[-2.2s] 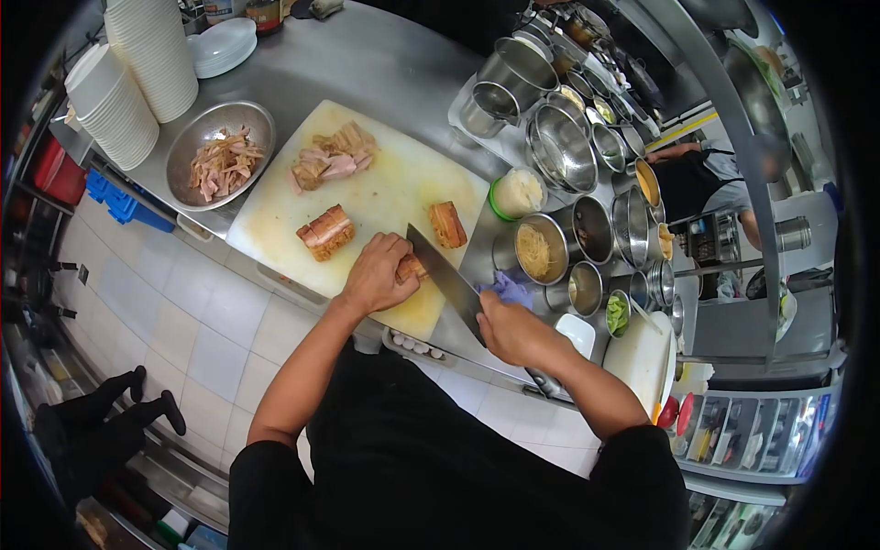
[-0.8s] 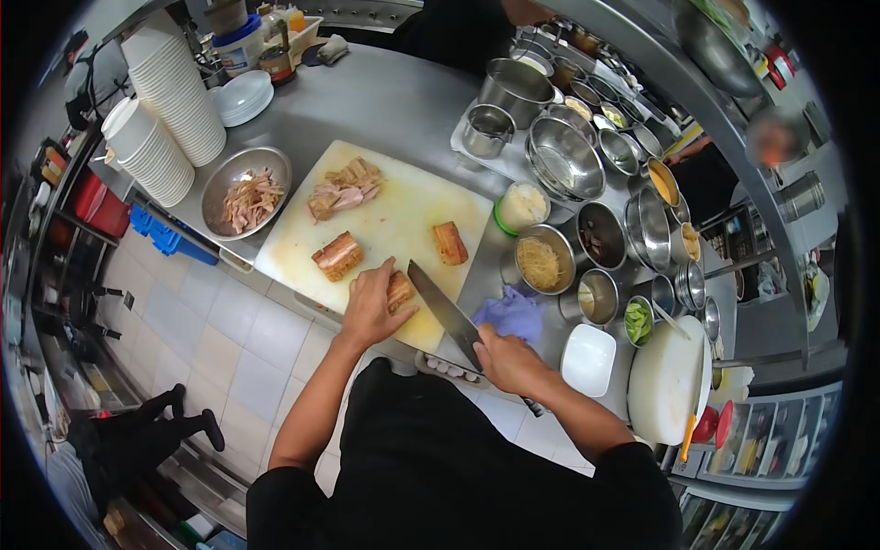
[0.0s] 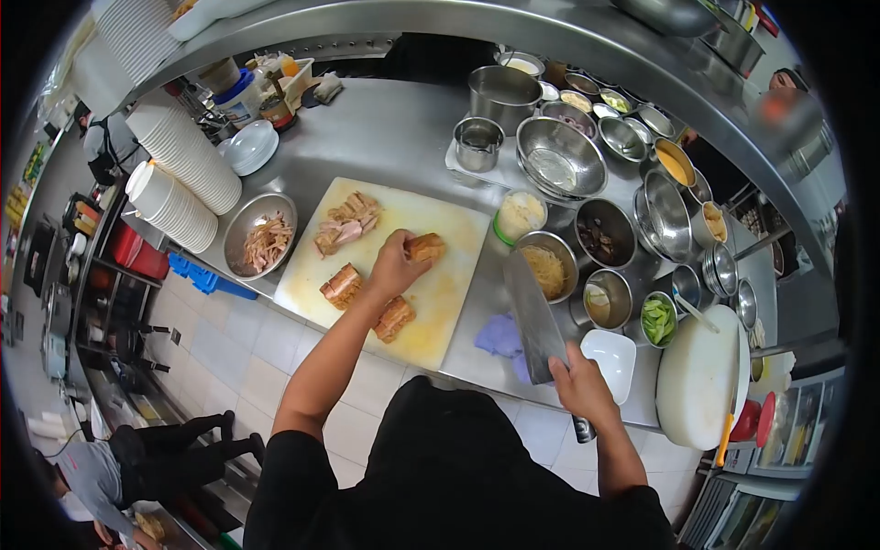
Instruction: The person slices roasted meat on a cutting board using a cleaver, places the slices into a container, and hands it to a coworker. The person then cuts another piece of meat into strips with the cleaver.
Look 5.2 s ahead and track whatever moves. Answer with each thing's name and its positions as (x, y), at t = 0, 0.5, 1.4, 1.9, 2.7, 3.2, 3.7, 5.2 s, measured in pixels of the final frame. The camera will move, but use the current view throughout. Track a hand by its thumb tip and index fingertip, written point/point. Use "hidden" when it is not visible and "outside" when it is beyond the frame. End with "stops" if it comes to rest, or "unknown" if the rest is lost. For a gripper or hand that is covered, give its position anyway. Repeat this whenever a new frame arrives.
steel cleaver: (539, 327) (595, 309) (468, 287) (459, 290) (450, 268) (447, 285) (433, 271) (455, 268)
golden roast pork belly block: (425, 249) (421, 256) (414, 267) (412, 270) (408, 268) (416, 265) (421, 261) (425, 264)
purple cloth: (502, 340) (529, 341) (511, 346) stops
left hand: (433, 263)/(418, 244) (514, 346)/(511, 322) (410, 284)/(407, 255) (410, 281)/(410, 257) (401, 284)/(397, 261) (402, 283)/(401, 262) (403, 282)/(399, 263) (422, 272)/(416, 252)
right hand: (553, 361)/(564, 360) (599, 348)/(607, 344) (479, 308)/(489, 302) (465, 309)/(473, 300) (447, 289)/(460, 280) (448, 304)/(458, 294) (435, 291)/(444, 280) (456, 279)/(469, 279)

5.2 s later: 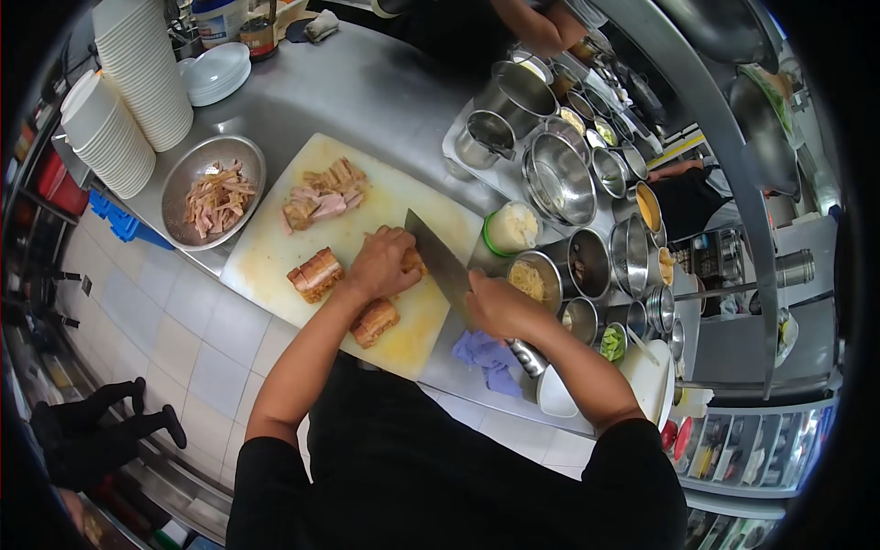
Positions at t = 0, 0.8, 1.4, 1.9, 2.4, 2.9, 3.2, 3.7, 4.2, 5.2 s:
steel cleaver: (447, 272) (436, 189) (438, 209) stops
roast pork belly block: (374, 322) (374, 322) (374, 322) (374, 322) (374, 322) (372, 331) (372, 328) (378, 329) (313, 278) (319, 276)
golden roast pork belly block: (414, 261) (410, 264) (410, 264) (410, 266) (379, 320) (376, 317) (376, 316) (380, 316) (315, 266) (316, 260)
striped roast pork belly block: (316, 275) (316, 275) (316, 275) (316, 275) (316, 275) (316, 275) (316, 275) (316, 275) (311, 268) (302, 255)
left hand: (414, 272)/(409, 248) (385, 265)/(385, 230) (380, 287)/(439, 251) (385, 272)/(446, 261) (351, 335)/(416, 305) (346, 344)/(407, 306) (350, 347)/(408, 313) (359, 337)/(410, 302) (285, 292)/(346, 251) (283, 285)/(328, 237)
right hand: (472, 297)/(481, 296) (460, 237)/(461, 223) (474, 278)/(481, 260) (435, 363)/(439, 354) (398, 363)/(399, 356) (380, 353)/(408, 332) (372, 350)/(404, 325) (366, 348)/(391, 327) (299, 301)/(336, 270) (297, 287)/(344, 257)

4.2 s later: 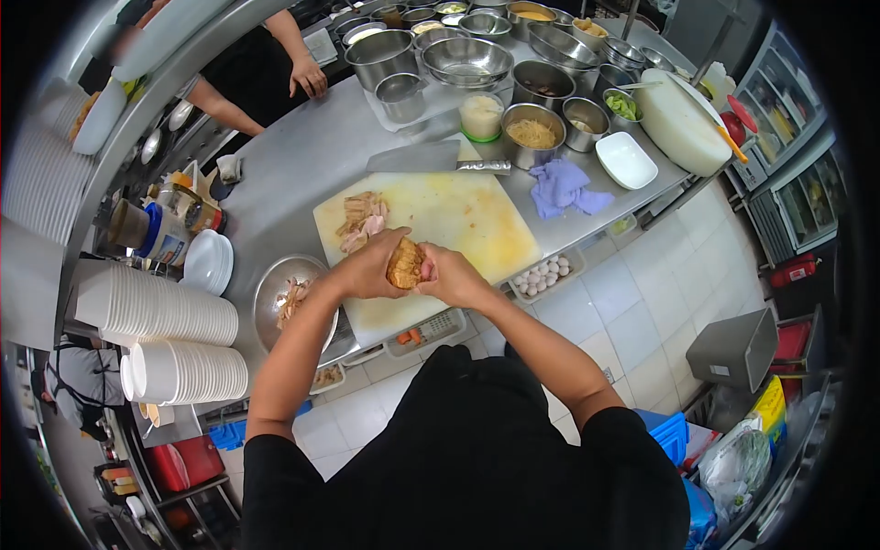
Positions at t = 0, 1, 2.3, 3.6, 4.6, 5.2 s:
roast pork belly block: (411, 268) (413, 266) (637, 153) (634, 157) (639, 159) (559, 387)
golden roast pork belly block: (404, 264) (399, 263) (650, 144) (656, 144) (648, 166) (589, 430)
striped roast pork belly block: (413, 254) (389, 266) (637, 154) (636, 158) (633, 180) (574, 415)
purple cloth: (565, 188) (565, 188) (565, 188) (565, 188) (603, 275) (546, 453)
white square container: (626, 161) (626, 161) (626, 161) (626, 161) (639, 169) (580, 423)
left hand: (404, 293)/(409, 229) (399, 295)/(390, 236) (639, 177)/(613, 148) (645, 179)/(608, 154) (616, 286)/(593, 272) (557, 454)/(543, 461)
right hand: (419, 290)/(418, 248) (409, 289)/(413, 238) (644, 165)/(626, 140) (643, 170)/(608, 144) (649, 175)/(640, 177) (581, 356)/(577, 364)

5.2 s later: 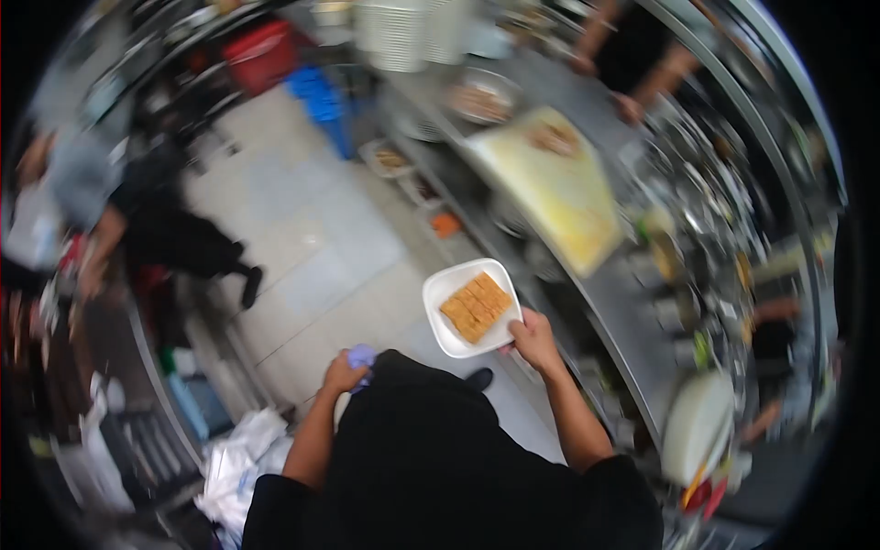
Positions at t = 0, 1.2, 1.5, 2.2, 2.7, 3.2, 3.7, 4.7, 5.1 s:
steel cleaver: (614, 185) (614, 185) (614, 185) (614, 185) (614, 185) (614, 185) (615, 181) (607, 219) (601, 220)
roast pork belly block: (490, 294) (109, 322) (94, 323) hidden hidden hidden hidden hidden hidden
golden roast pork belly block: (476, 307) (74, 321) (62, 309) (62, 309) hidden hidden hidden hidden hidden
striped roast pork belly block: (462, 319) (112, 343) (94, 341) hidden hidden hidden hidden hidden hidden
purple cloth: (360, 360) (319, 417) (321, 404) (254, 287) (463, 294) (617, 304) stops
white square container: (472, 308) (78, 325) (62, 311) (62, 311) hidden hidden hidden hidden hidden
left hand: (366, 369)/(352, 358) (277, 422)/(280, 433) (312, 403)/(320, 422) (243, 300)/(253, 296) (351, 335)/(342, 306) (413, 275)/(407, 259) (511, 169)/(505, 184) (557, 146)/(550, 133) (562, 146)/(560, 131)
right hand: (512, 323)/(501, 324) (118, 324)/(124, 328) (112, 330)/(115, 332) (242, 293)/(236, 285) (468, 292)/(474, 287) (634, 273)/(639, 275) (618, 202)/(618, 197) (603, 240)/(605, 242) (593, 244)/(594, 243)

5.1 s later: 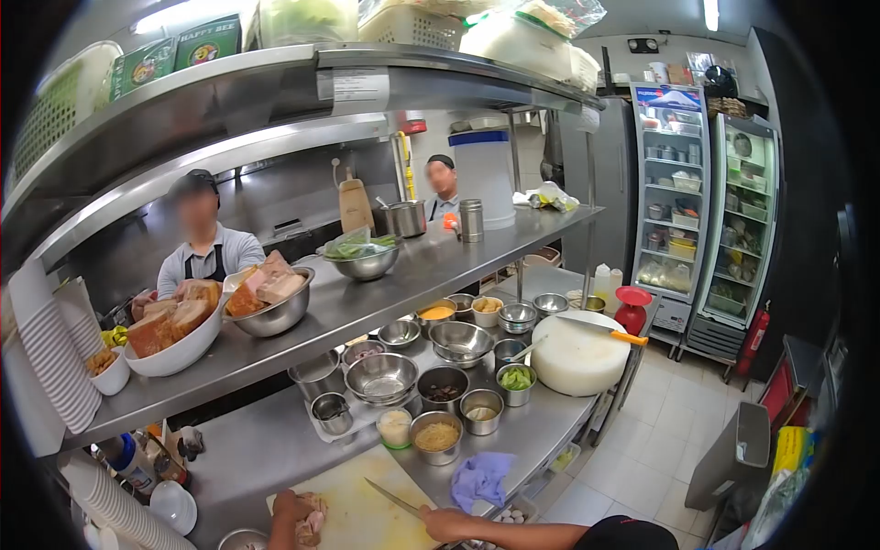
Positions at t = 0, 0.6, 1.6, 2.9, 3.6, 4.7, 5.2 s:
steel cleaver: (400, 502) (405, 502) (406, 524) (389, 532) (381, 533) (366, 540) (374, 520)
pink piece of cooked meat: (309, 505) (311, 503) (369, 544) (376, 541) (374, 542) (372, 547) outside
left hand: (314, 512)/(295, 504) (315, 508)/(305, 498) (384, 543)/(353, 543) (369, 544)/(366, 537) (368, 544)/(365, 538) outside/(363, 547) outside/(352, 549)
right hand: (430, 521)/(426, 515) (436, 520)/(436, 511) (438, 524)/(439, 520) (423, 524)/(435, 521) (411, 524)/(423, 520) (408, 544)/(403, 534) (403, 525)/(413, 519)

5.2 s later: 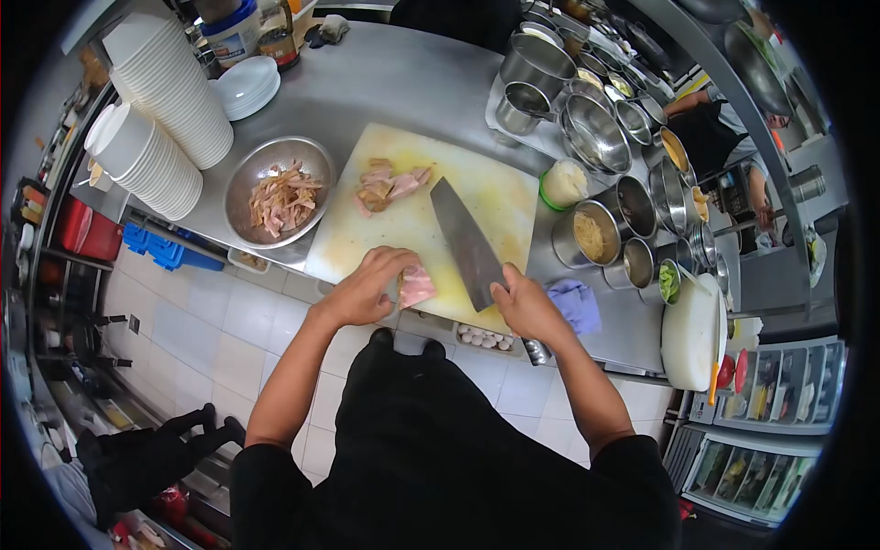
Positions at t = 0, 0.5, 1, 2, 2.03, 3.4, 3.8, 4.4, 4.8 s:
steel cleaver: (472, 253) (481, 281) (482, 283) (476, 287) (477, 285) (464, 291) (461, 284) (464, 286) (453, 280)
pink piece of cooked meat: (415, 285) (420, 272) (421, 282) (453, 273) (453, 273) (448, 271) (445, 271) stops
left hand: (385, 295)/(412, 258) (413, 281)/(416, 236) (414, 268)/(407, 252) (440, 271)/(444, 264) (440, 271)/(445, 264) (433, 268)/(437, 262) (431, 267)/(434, 262) stops
right hand: (492, 288)/(503, 290) (505, 313)/(511, 311) (505, 315)/(511, 318) (505, 329)/(511, 321) (507, 330)/(512, 321) (490, 336)/(497, 323) (485, 330)/(493, 318) (492, 320)/(499, 315) (482, 322)/(487, 313)

